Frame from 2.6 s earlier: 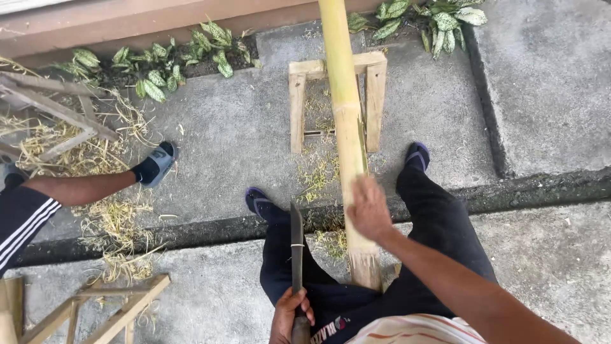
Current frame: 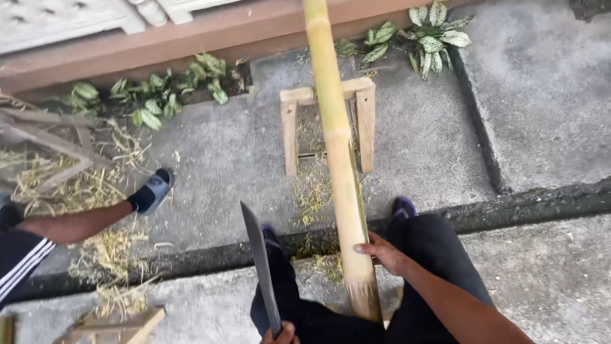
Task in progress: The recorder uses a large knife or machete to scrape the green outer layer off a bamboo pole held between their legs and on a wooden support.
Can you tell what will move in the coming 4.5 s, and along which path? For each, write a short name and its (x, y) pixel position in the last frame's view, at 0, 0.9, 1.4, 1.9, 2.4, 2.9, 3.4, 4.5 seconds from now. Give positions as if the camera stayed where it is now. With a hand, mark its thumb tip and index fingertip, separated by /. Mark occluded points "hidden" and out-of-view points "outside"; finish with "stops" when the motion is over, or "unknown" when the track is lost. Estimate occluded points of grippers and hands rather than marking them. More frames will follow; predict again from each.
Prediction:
machete with wooden handle: (266, 287) (267, 274) (267, 266) (270, 280) (258, 279) (271, 286) (282, 303) (331, 198)
long partly scraped bamboo pole: (341, 167) (336, 179) (338, 164) (341, 169) (341, 170) (351, 172) (351, 184) (351, 184)
left hand: (289, 322)/(288, 324) (277, 302)/(280, 313) (279, 288)/(281, 300) (280, 310)/(282, 319) (270, 307)/(271, 314) (283, 311)/(282, 322) (295, 314)/(294, 323) (328, 208)/(318, 219)
right hand: (356, 251)/(357, 234) (349, 255)/(365, 232) (347, 244)/(365, 218) (350, 255)/(365, 225) (352, 260)/(361, 226) (369, 258)/(385, 227) (419, 276)/(433, 258) (375, 181)/(375, 156)

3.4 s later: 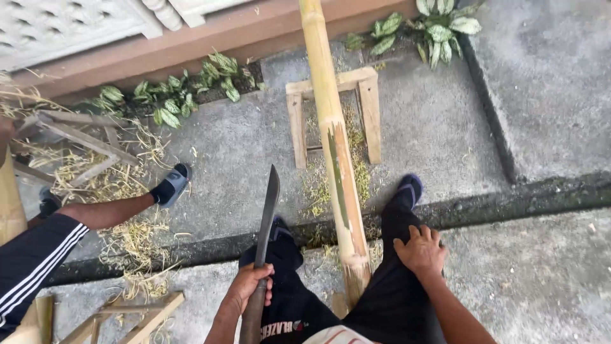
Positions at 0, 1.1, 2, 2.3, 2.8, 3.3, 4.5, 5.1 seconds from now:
machete with wooden handle: (261, 253) (315, 163) (315, 121) (316, 125) (317, 147) (324, 209) (314, 133) (324, 233)
left hand: (271, 263)/(271, 271) (310, 171)/(302, 183) (308, 122)/(298, 130) (310, 125)/(299, 133) (312, 149)/(300, 155) (319, 211)/(307, 218) (308, 136)/(297, 144) (321, 230)/(307, 239)
right hand: (396, 241)/(414, 226) (355, 146)/(356, 121) (353, 118)/(366, 105) (352, 120)/(370, 107) (355, 141)/(373, 126) (361, 202)/(380, 189) unknown

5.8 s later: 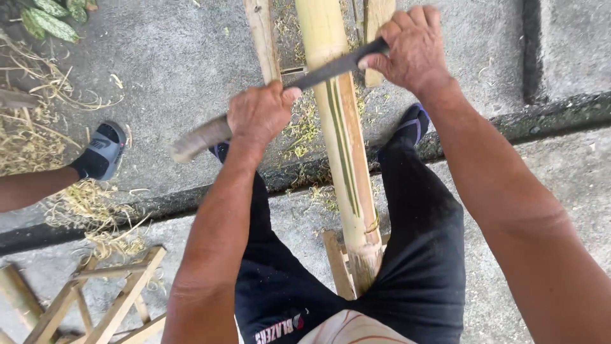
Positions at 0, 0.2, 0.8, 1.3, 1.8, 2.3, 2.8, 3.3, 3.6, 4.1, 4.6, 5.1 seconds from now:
machete with wooden handle: (307, 80) (319, 146) (302, 63) (305, 74) (307, 75) (334, 224) (301, 63) (324, 170) (328, 210) (331, 195) (329, 182) (336, 238)
left hand: (299, 87)/(280, 104) (312, 156)/(294, 166) (294, 72)/(276, 84) (298, 91)/(278, 108) (297, 87)/(278, 95) (330, 229)/(310, 234) (291, 77)/(271, 89) (312, 180)/(293, 189) (320, 215)/(300, 219) (318, 204)/(299, 212) (317, 194)/(296, 203) (328, 240)/(312, 241)
right hand: (363, 67)/(388, 38) (371, 134)/(395, 111) (361, 55)/(391, 32) (359, 66)/(389, 45) (360, 66)/(386, 40) (387, 208)/(402, 185) (355, 54)/(380, 31) (370, 157)/(392, 134) (381, 201)/(397, 176) (377, 186)/(396, 163) (375, 178)/(394, 155) (388, 225)/(401, 202)

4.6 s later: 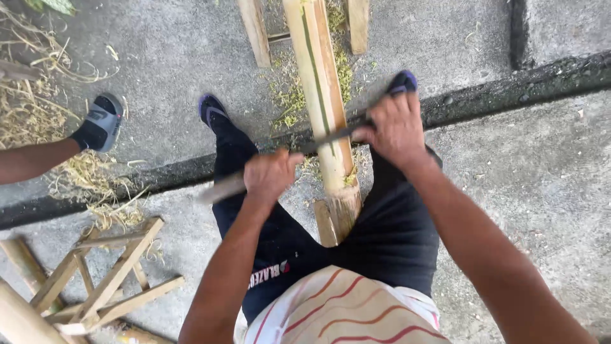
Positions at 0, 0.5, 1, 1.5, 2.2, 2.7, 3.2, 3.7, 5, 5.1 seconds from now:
machete with wooden handle: (312, 144) (320, 199) (285, 26) (285, 21) (308, 165) (293, 75) (291, 56) (309, 172) (292, 89) (294, 113)
left hand: (301, 156)/(283, 167) (313, 201)/(299, 204) (277, 33)/(261, 53) (278, 29)/(263, 41) (305, 174)/(287, 182) (285, 81)/(271, 98) (285, 64)/(272, 82) (305, 176)/(290, 185) (284, 93)/(269, 109) (287, 114)/(270, 127)
right hand: (354, 138)/(371, 116) (368, 184)/(380, 162) (331, 8)/outside (333, 5)/outside (354, 155)/(372, 135) (338, 57)/(362, 40) (335, 37)/(363, 20) (355, 167)/(371, 147) (334, 72)/(356, 50) (339, 98)/(358, 75)

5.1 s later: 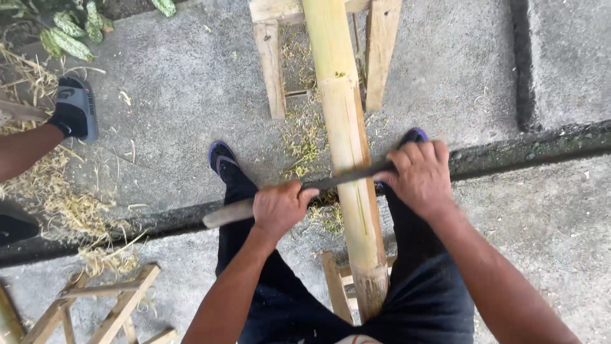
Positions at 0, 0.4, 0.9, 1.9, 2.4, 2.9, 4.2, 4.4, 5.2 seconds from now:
machete with wooden handle: (323, 183) (312, 90) (316, 143) (317, 175) (313, 136) (313, 147) (323, 213) (314, 161) (325, 228)
left hand: (314, 185)/(293, 194) (311, 99)/(288, 110) (309, 149)/(288, 163) (311, 184)/(290, 193) (306, 151)/(287, 160) (305, 155)/(283, 167) (313, 214)/(293, 222) (307, 173)/(287, 182) (318, 229)/(298, 239)
right hand: (374, 174)/(392, 151) (367, 84)/(390, 60) (368, 133)/(386, 111) (366, 168)/(384, 143) (360, 131)/(381, 108) (362, 138)/(383, 118) (374, 204)/(388, 185) (365, 151)/(381, 131) (377, 209)/(388, 190)

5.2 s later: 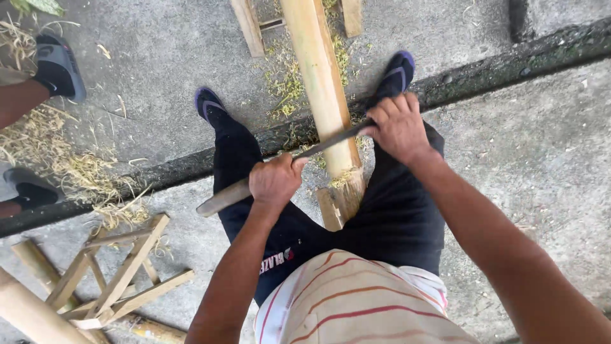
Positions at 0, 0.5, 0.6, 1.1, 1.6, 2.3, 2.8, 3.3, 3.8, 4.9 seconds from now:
machete with wooden handle: (310, 152) (314, 143) (308, 131) (317, 161) (319, 160) (314, 166) (310, 171) (290, 100) (285, 89) (263, 13)
left hand: (303, 153)/(285, 165) (304, 154)/(286, 164) (302, 140)/(283, 153) (308, 169)/(292, 171) (310, 180)/(294, 183) (307, 178)/(292, 181) (297, 170)/(283, 172) (284, 108)/(270, 122) (267, 113)/(256, 93) (215, 17)/(208, 27)
right hand: (359, 129)/(370, 108) (362, 132)/(369, 109) (355, 113)/(366, 92) (367, 144)/(377, 126) (372, 157)/(380, 134) (367, 156)/(376, 137) (356, 164)/(370, 150) (333, 88)/(353, 67) (358, 54)/(366, 42) outside

